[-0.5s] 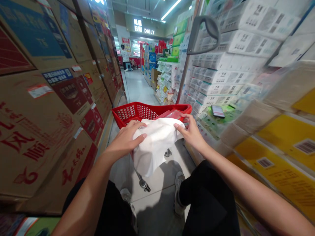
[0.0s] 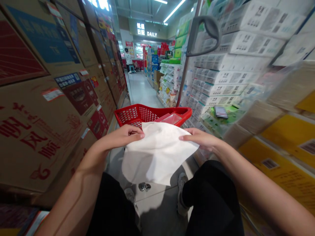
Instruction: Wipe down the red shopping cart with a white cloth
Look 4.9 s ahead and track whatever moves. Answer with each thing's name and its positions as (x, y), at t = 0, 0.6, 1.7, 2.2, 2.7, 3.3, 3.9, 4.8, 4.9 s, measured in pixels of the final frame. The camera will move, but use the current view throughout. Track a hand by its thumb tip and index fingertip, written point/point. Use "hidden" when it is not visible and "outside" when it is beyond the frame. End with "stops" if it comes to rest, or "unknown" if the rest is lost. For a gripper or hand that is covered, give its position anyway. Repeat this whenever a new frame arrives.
red shopping cart: (151, 124) (150, 127) (153, 127) (153, 128) (152, 128) (150, 129) (152, 128) (146, 129) (146, 130)
white cloth: (157, 152) (165, 135) (156, 134) (165, 128) (161, 133) (163, 128) (158, 132) (156, 128) (155, 127)
left hand: (144, 137)/(144, 139) (140, 135)/(144, 134) (132, 130)/(125, 136) (132, 130)/(130, 136) (131, 130)/(131, 136) (125, 131)/(124, 137) (127, 130)/(125, 136) (134, 136)/(131, 133) (129, 139)/(131, 131)
right hand: (180, 138)/(177, 138) (178, 110)/(175, 102) (127, 144)/(133, 135) (150, 132)/(151, 124) (139, 146)/(145, 134) (155, 129)/(152, 122) (141, 132)/(146, 131) (146, 118)/(154, 118) (144, 119)/(153, 118)

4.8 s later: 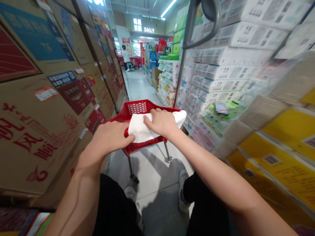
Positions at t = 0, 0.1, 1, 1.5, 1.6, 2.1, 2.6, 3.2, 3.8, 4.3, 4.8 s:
white cloth: (155, 126) (154, 125) (155, 127) (162, 122) (160, 124) (157, 125) (162, 123) (162, 121) (161, 124) (165, 122) (165, 124)
left hand: (132, 135)/(129, 132) (128, 138)/(129, 130) (130, 128)/(126, 129) (136, 130)/(133, 125) (136, 129)/(133, 124) (132, 125)/(128, 128) (137, 127)/(133, 125) (138, 126)/(134, 123) (135, 121)/(133, 124) (142, 125)/(137, 123) (139, 127)/(134, 122)
right hand: (144, 116)/(153, 115) (142, 117)/(151, 116) (134, 120)/(144, 117) (153, 114)/(158, 114) (149, 115)/(153, 114) (138, 118)/(144, 117) (150, 115)/(154, 116) (155, 113)/(159, 114) (140, 118)/(144, 117) (151, 123)/(154, 111) (154, 128)/(155, 111)

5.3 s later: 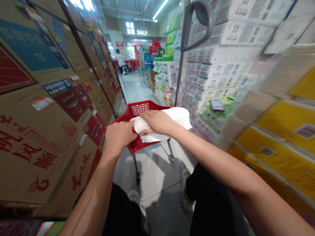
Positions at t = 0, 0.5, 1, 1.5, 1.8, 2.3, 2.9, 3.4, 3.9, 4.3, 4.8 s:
white cloth: (161, 125) (164, 124) (167, 122) (159, 125) (161, 127) (170, 125) (160, 124) (161, 125) (146, 132) (154, 130) (171, 122)
left hand: (138, 131)/(132, 127) (135, 132)/(130, 127) (135, 131)/(131, 126) (134, 131)/(129, 128) (135, 132)/(129, 128) (132, 133)/(128, 128) (137, 130)/(132, 129) (108, 124)/(122, 128) (123, 127)/(128, 126) (113, 127)/(121, 131) (114, 127)/(121, 131)
right hand: (139, 137)/(140, 119) (150, 131)/(153, 116) (155, 128)/(157, 113) (133, 135)/(136, 121) (141, 131)/(146, 117) (162, 125)/(167, 115) (132, 131)/(140, 121) (137, 138)/(141, 123) (107, 145)/(123, 129) (126, 138)/(140, 125) (158, 116)/(160, 113)

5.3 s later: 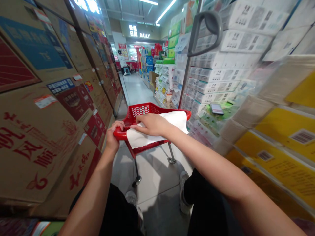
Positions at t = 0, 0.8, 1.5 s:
white cloth: (157, 129) (158, 132) (168, 128)
left hand: (114, 128)/(121, 131) (113, 128)/(121, 132) (106, 129)/(117, 132)
right hand: (131, 128)/(138, 125) (131, 136)/(142, 129) (154, 124)/(159, 121)

